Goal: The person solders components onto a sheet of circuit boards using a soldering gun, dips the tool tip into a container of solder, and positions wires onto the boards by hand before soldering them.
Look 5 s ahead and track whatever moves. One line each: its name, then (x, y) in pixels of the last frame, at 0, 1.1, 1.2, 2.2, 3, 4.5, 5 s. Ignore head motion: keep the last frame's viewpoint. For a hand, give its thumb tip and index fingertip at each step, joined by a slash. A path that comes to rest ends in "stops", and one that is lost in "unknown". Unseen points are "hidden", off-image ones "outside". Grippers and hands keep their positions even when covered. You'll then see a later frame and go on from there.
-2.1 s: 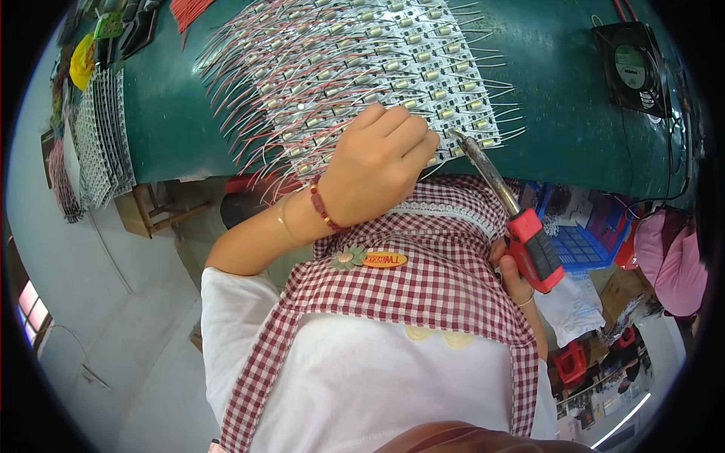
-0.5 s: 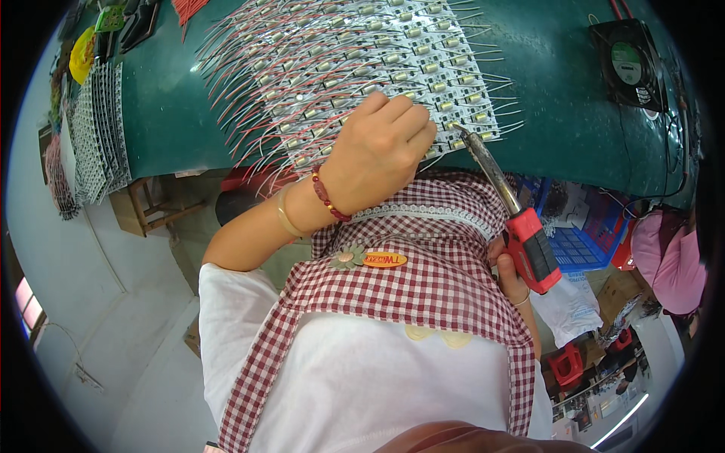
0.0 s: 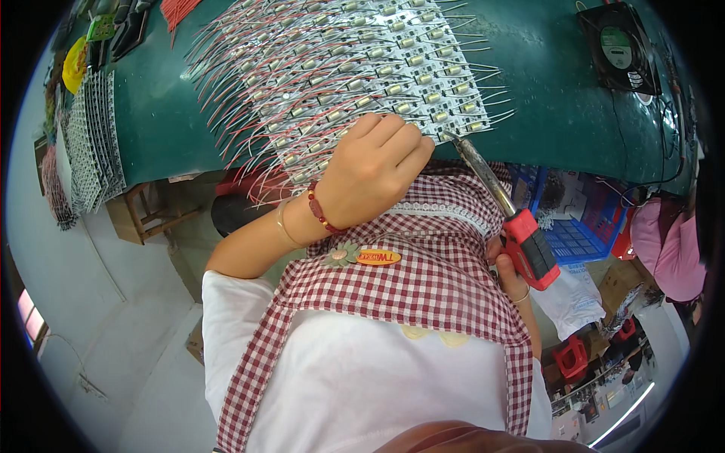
red soldering gun: (520, 226) (551, 202) (556, 198) (626, 122) (640, 129) (638, 121) (638, 121)
left hand: (412, 154)/(429, 145) (379, 147)/(391, 135) (369, 148)/(379, 136) (194, 15)/(185, 16) (167, 6)/outside outside outside
right hand: (485, 255)/(490, 248) (521, 244)/(519, 207) (527, 240)/(523, 203) (608, 170)/(586, 132) (619, 179)/(599, 140) (620, 168)/(596, 133) (620, 168)/(597, 128)

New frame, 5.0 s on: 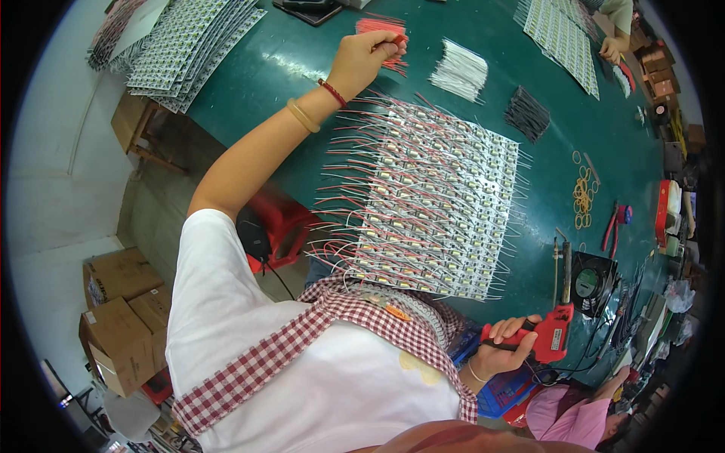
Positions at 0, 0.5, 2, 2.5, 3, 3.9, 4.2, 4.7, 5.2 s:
red soldering gun: (558, 316) (559, 315) (609, 268) (626, 322) (633, 378) (521, 204) (527, 207) (536, 221) (523, 221)
small bunch of red wires: (397, 44) (403, 47) (483, 138) (480, 139) (476, 139) (478, 148) (477, 149) (483, 157) (477, 165)
left hand: (393, 47)/(399, 44) (397, 45)/(405, 46) (468, 130)/(484, 134) (465, 134)/(481, 138) (461, 133)/(476, 135) (465, 145)/(478, 142) (466, 147)/(476, 142) (466, 156)/(482, 151) (468, 165)/(477, 158)
right hand: (537, 335)/(534, 313) (537, 335)/(534, 313) (592, 293)/(587, 268) unknown

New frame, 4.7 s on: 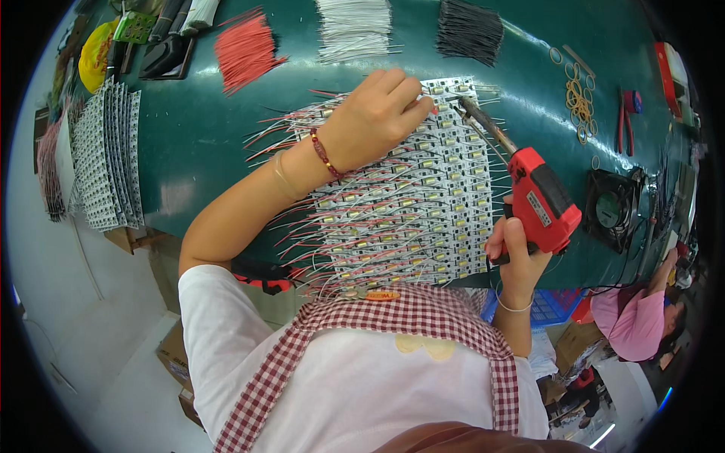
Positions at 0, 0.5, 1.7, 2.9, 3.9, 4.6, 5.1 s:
red soldering gun: (527, 169) (511, 171) (503, 170) (519, 173) (647, 333) (577, 232) (502, 189)
small bunch of red wires: (432, 110) (428, 122) (429, 120) (427, 123) (422, 119) (415, 130) (425, 135)
left hand: (410, 116)/(427, 102) (417, 126)/(425, 114) (414, 124)/(423, 112) (415, 122)/(419, 113) (409, 117)/(420, 111) (400, 129)/(415, 126) (410, 139)/(423, 129)
right hand: (508, 217)/(511, 195) (489, 220)/(495, 217) (478, 222)/(491, 208) (505, 222)/(503, 200) (629, 337)/(636, 312) (552, 269)/(550, 237) (482, 237)/(490, 225)

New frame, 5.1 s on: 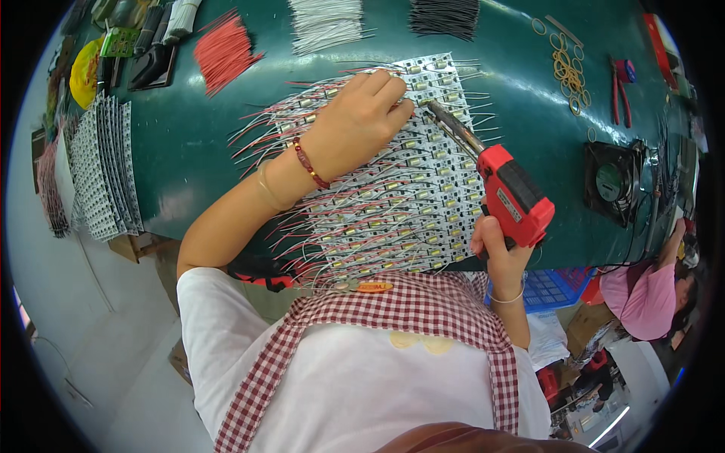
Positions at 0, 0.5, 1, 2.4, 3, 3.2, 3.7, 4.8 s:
red soldering gun: (496, 166) (501, 169) (503, 170) (501, 186) (508, 191) (498, 187) (514, 193) (498, 211)
small bunch of red wires: (410, 113) (413, 112) (413, 112) (418, 129) (418, 128) (418, 128) (418, 129) (422, 146)
left hand: (394, 119)/(407, 107) (397, 120)/(407, 106) (396, 120)/(405, 107) (406, 133)/(413, 123) (403, 135)/(414, 122) (403, 135)/(414, 122) (404, 136)/(413, 123) (407, 150)/(417, 141)
right hand: (478, 219)/(486, 206) (485, 217)/(487, 205) (486, 220)/(490, 197) (484, 234)/(485, 211) (485, 240)/(490, 214) (480, 236)/(483, 214) (491, 241)/(494, 210) (475, 254)/(469, 259)

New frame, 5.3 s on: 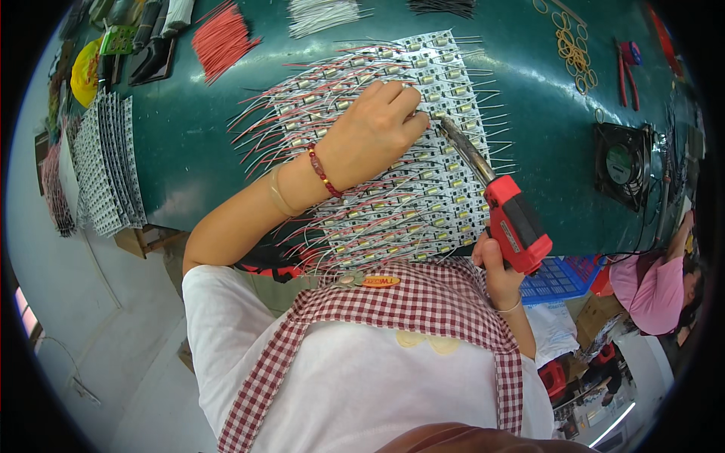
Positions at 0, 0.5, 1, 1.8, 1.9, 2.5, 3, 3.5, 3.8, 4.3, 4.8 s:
red soldering gun: (503, 195) (513, 199) (527, 214) (523, 209) (523, 208) (524, 209) (503, 207) (502, 209) (500, 207) (513, 217) (512, 224)
small bunch of red wires: (426, 126) (428, 126) (425, 139) (421, 129) (419, 126) (427, 132) (427, 138) (425, 137) (427, 137) (428, 139) (433, 155)
left hand: (409, 130)/(422, 120) (414, 130)/(424, 120) (414, 141)/(418, 134) (409, 133)/(411, 126) (408, 127)/(413, 122) (416, 131)/(420, 124) (415, 147)/(417, 135) (410, 141)/(424, 130) (410, 139)/(425, 130) (414, 139)/(423, 132) (417, 159)/(431, 150)
right hand: (480, 241)/(484, 218) (487, 245)/(494, 214) (500, 257)/(504, 221) (498, 255)/(500, 217) (499, 255)/(500, 218) (499, 254)/(502, 219) (481, 251)/(485, 222) (476, 251)/(474, 245) (476, 251)/(473, 243) (484, 259)/(493, 225) (485, 266)/(491, 234)

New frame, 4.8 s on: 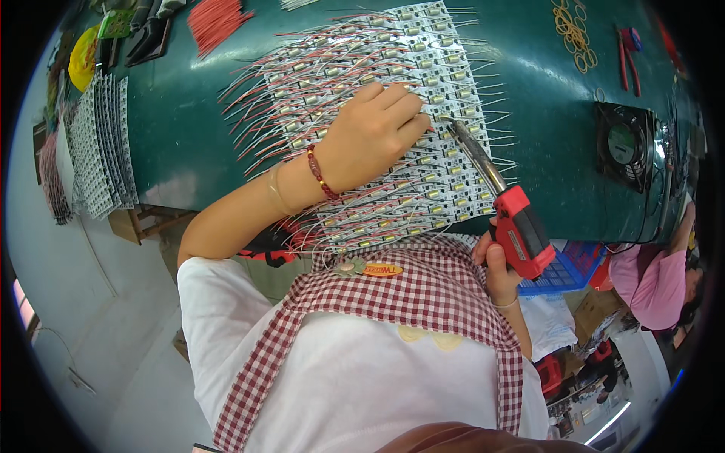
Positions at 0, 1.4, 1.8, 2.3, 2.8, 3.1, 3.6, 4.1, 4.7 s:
red soldering gun: (512, 205) (504, 205) (498, 205) (509, 211) (509, 216) (506, 217) (497, 217) (507, 224) (502, 232)
small bunch of red wires: (428, 128) (429, 125) (429, 126) (428, 124) (432, 140) (430, 140) (428, 139) (428, 138) (434, 156)
left hand: (412, 132)/(426, 123) (408, 127)/(428, 123) (414, 131)/(427, 121) (410, 126)/(423, 118) (415, 147)/(432, 136) (411, 144)/(429, 135) (410, 140)/(426, 133) (410, 139)/(425, 132) (414, 156)/(433, 151)
right hand: (484, 248)/(490, 215) (476, 248)/(485, 216) (470, 246)/(480, 216) (477, 253)/(488, 216) (476, 257)/(489, 221) (477, 255)/(472, 249) (471, 253)/(471, 246) (474, 258)/(475, 247) (473, 265)/(473, 261)

